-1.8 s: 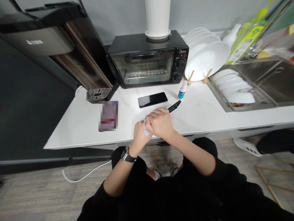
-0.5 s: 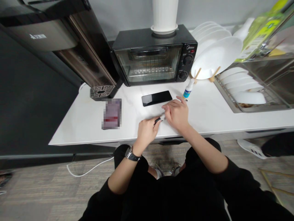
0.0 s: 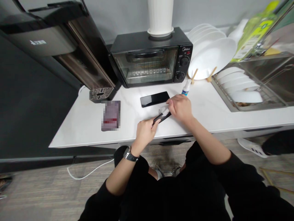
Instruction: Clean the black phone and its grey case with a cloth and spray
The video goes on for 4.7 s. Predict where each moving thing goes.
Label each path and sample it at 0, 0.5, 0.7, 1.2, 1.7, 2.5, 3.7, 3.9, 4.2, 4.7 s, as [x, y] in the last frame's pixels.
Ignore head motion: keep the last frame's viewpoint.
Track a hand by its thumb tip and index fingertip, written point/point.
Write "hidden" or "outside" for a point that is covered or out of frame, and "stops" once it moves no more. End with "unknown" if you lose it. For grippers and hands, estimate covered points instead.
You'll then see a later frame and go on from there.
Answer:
grey phone case: [163, 116] [172, 108] [163, 117] [170, 109] [164, 115] [174, 106] [159, 109] [155, 106] [172, 108] [168, 117]
light grey cleaning cloth: [165, 110] [153, 121] [166, 110] [147, 124] [167, 108] [151, 122] [173, 112] [185, 103] [191, 88] [163, 116]
left hand: [158, 120]/[156, 125] [154, 124]/[154, 128] [158, 120]/[156, 125] [152, 124]/[153, 126] [158, 119]/[155, 125] [152, 124]/[153, 127] [159, 113]/[157, 111] [159, 111]/[158, 114] [167, 114]/[168, 113] [163, 116]/[167, 117]
right hand: [168, 102]/[166, 107] [155, 113]/[155, 116] [167, 103]/[165, 107] [149, 117]/[150, 120] [171, 100]/[167, 104] [154, 114]/[151, 116] [171, 113]/[168, 115] [190, 102]/[178, 106] [191, 97]/[178, 91] [166, 116]/[157, 109]

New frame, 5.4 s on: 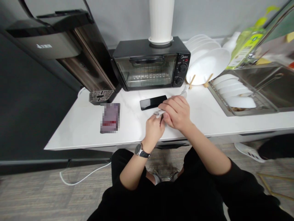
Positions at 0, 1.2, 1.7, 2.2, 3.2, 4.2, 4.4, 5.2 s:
light grey cleaning cloth: [160, 112] [165, 107] [161, 109] [157, 115] [179, 96] [171, 102] [169, 103] [153, 114]
right hand: [163, 112]/[158, 110] [169, 103]/[162, 103] [164, 108]/[160, 99] [159, 113]/[156, 103] [156, 109]/[153, 107] [163, 101]/[158, 103] [170, 95]/[163, 100] [153, 106]/[152, 108]

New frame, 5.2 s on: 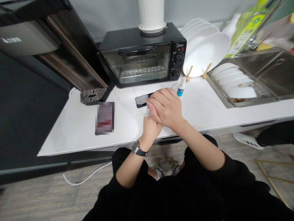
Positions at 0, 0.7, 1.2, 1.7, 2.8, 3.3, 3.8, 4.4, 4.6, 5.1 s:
grey phone case: [160, 110] [160, 111] [162, 115] hidden [162, 112] [159, 117] [159, 114] [165, 113] [168, 113] [175, 111]
light grey cleaning cloth: [148, 112] [162, 100] [161, 104] [146, 119] [161, 99] [159, 107] [159, 103] [149, 118] [169, 96] [152, 129]
left hand: [162, 112]/[163, 115] [160, 113]/[163, 116] [161, 114]/[162, 117] [162, 113]/[163, 117] [162, 113]/[162, 119] [161, 115]/[162, 120] [161, 114]/[163, 118] [162, 114]/[163, 115] [164, 116]/[168, 113] [157, 122]/[160, 124]
right hand: [147, 104]/[147, 105] [165, 87]/[157, 97] [161, 92]/[154, 98] [149, 106]/[147, 109] [164, 87]/[161, 100] [163, 94]/[159, 103] [162, 93]/[157, 103] [150, 104]/[152, 109] [174, 88]/[171, 100] [152, 119]/[147, 119]

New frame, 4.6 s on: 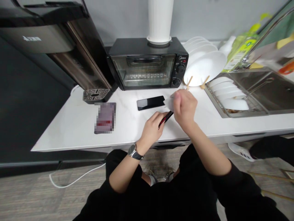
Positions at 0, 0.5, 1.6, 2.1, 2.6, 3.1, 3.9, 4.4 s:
grey phone case: [167, 117] [174, 116] [166, 120] [167, 119] [162, 123] [178, 114] stops
light grey cleaning cloth: [170, 102] [151, 131] [173, 111] [178, 111] [179, 113] [175, 116] [158, 121] [170, 119]
left hand: [163, 119]/[167, 117] [156, 125]/[159, 127] [159, 125]/[162, 121] [160, 124]/[162, 121] [157, 125]/[158, 126] [155, 127]/[157, 128] [157, 125]/[159, 126] [155, 127]/[157, 130]
right hand: [175, 94]/[172, 105] [152, 121]/[147, 121] [174, 109]/[166, 108] [178, 106]/[171, 106] [162, 116]/[158, 112] [150, 125]/[145, 120] [158, 120]/[157, 115] [141, 133]/[142, 123]

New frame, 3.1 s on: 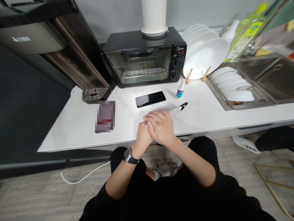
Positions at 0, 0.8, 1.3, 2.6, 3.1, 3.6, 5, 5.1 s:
grey phone case: [178, 109] [178, 110] [177, 111] [183, 110] [182, 113] [171, 120] [172, 120] [165, 123]
light grey cleaning cloth: [174, 112] [158, 118] [169, 115] [157, 123] [172, 115] [183, 116] [165, 120] [174, 111]
left hand: [155, 123]/[157, 125] [157, 122]/[159, 123] [155, 123]/[157, 127] [156, 125]/[160, 125] [155, 126]/[157, 129] [161, 132]/[167, 119] [161, 135]/[156, 111] [164, 136]/[157, 111]
right hand: [149, 121]/[144, 118] [157, 116]/[156, 111] [141, 130]/[141, 120] [158, 120]/[155, 113] [147, 129]/[145, 119] [164, 124]/[162, 110] [161, 136]/[158, 122] [169, 129]/[168, 115]

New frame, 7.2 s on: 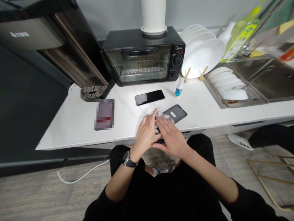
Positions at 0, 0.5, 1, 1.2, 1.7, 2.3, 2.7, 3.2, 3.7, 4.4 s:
grey phone case: [171, 117] [171, 118] [161, 113] [157, 118] [147, 124] [155, 119] [162, 118] [161, 119] [165, 117] [160, 121]
light grey cleaning cloth: [164, 118] [161, 119] [164, 115] [171, 111] [170, 118] [167, 108] [176, 106] [173, 111] [157, 123] [172, 114]
left hand: [161, 130]/[157, 108] [161, 131]/[158, 112] [165, 119]/[149, 93] [169, 121]/[156, 93] [165, 124]/[164, 103] [164, 125]/[157, 109] [163, 128]/[157, 109] [162, 128]/[156, 112] stops
right hand: [155, 142]/[158, 119] [159, 137]/[158, 119] [165, 125]/[160, 114] [178, 117]/[170, 107] [165, 116]/[173, 126] [168, 113]/[170, 119] [173, 108]/[177, 116] [165, 122]/[164, 113] [158, 137]/[156, 123] [177, 114]/[176, 104]

